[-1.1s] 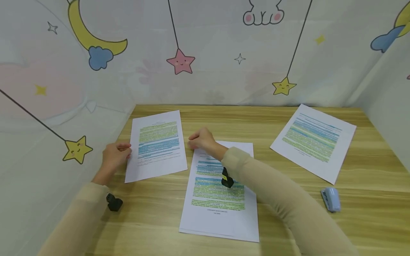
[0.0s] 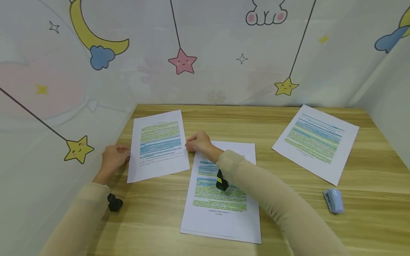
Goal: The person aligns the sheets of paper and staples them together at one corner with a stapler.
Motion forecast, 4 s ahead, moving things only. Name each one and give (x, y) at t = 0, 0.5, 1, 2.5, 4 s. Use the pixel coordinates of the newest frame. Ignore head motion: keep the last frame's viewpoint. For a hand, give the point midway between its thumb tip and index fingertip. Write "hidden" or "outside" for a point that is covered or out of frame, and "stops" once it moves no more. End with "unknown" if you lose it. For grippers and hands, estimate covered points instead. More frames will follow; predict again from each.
paper sheet highlighted green above blue: (159, 144) (159, 144) (159, 144) (160, 147) (174, 149)
left hand: (127, 151) (127, 151) (128, 151) (131, 152) (143, 149)
right hand: (183, 143) (183, 143) (182, 143) (184, 144) (198, 147)

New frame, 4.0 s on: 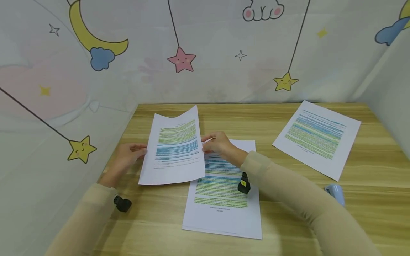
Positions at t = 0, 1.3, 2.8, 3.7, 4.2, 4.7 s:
paper sheet highlighted green above blue: (175, 148) (195, 153) (216, 171) (222, 181) stops
left hand: (145, 148) (163, 150) (180, 165) (187, 173) (188, 174) (190, 175)
right hand: (198, 145) (220, 151) (245, 175) (250, 185) stops

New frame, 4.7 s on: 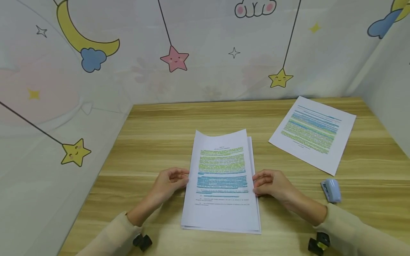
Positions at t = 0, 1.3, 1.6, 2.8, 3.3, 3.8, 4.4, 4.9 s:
paper sheet highlighted green above blue: (221, 181) (227, 168) (226, 169) (231, 177) stops
left hand: (186, 175) (189, 167) (188, 168) (204, 156) (220, 149) (234, 144) (254, 138) (265, 132)
right hand: (248, 184) (251, 175) (252, 174) (270, 157) (285, 149) (302, 141) (317, 137) (326, 135)

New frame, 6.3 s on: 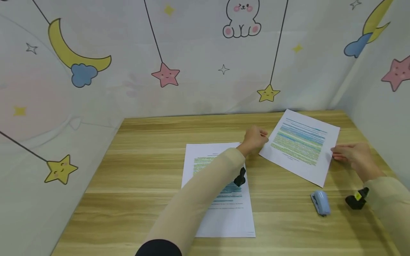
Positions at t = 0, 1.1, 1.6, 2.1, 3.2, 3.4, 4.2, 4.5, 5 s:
paper sheet highlighted blue above green: (300, 144) (300, 143) (298, 144) (298, 144) (290, 147) (286, 148) (275, 146) (270, 146) (260, 145)
left hand: (262, 137) (262, 138) (261, 140) (261, 140) (253, 141) (249, 143) (239, 143) (234, 144) (225, 144)

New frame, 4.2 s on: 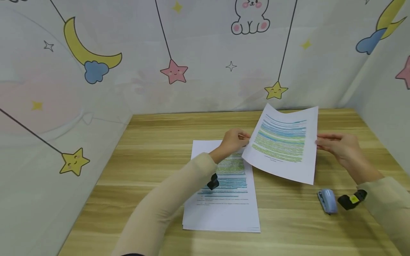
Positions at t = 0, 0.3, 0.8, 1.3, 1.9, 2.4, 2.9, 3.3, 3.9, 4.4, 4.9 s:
paper sheet highlighted blue above green: (282, 143) (277, 143) (267, 142) (256, 142) (243, 145) (233, 152) (230, 156) (226, 161) (223, 168) (221, 173) (221, 178)
left hand: (245, 140) (240, 141) (232, 141) (218, 145) (206, 151) (197, 158) (195, 165) (190, 171) (188, 178) (186, 183) (186, 188)
right hand: (308, 138) (304, 138) (294, 135) (284, 135) (272, 138) (263, 143) (259, 146) (255, 150) (251, 158) (249, 162) (247, 166)

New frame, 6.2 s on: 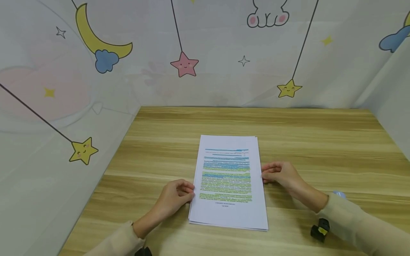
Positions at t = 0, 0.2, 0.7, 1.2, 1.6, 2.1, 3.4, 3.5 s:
left hand: (191, 190) (191, 187) (189, 162) (193, 147) (194, 145) (196, 146) stops
right hand: (256, 171) (258, 170) (262, 155) (260, 147) (259, 144) (257, 143) stops

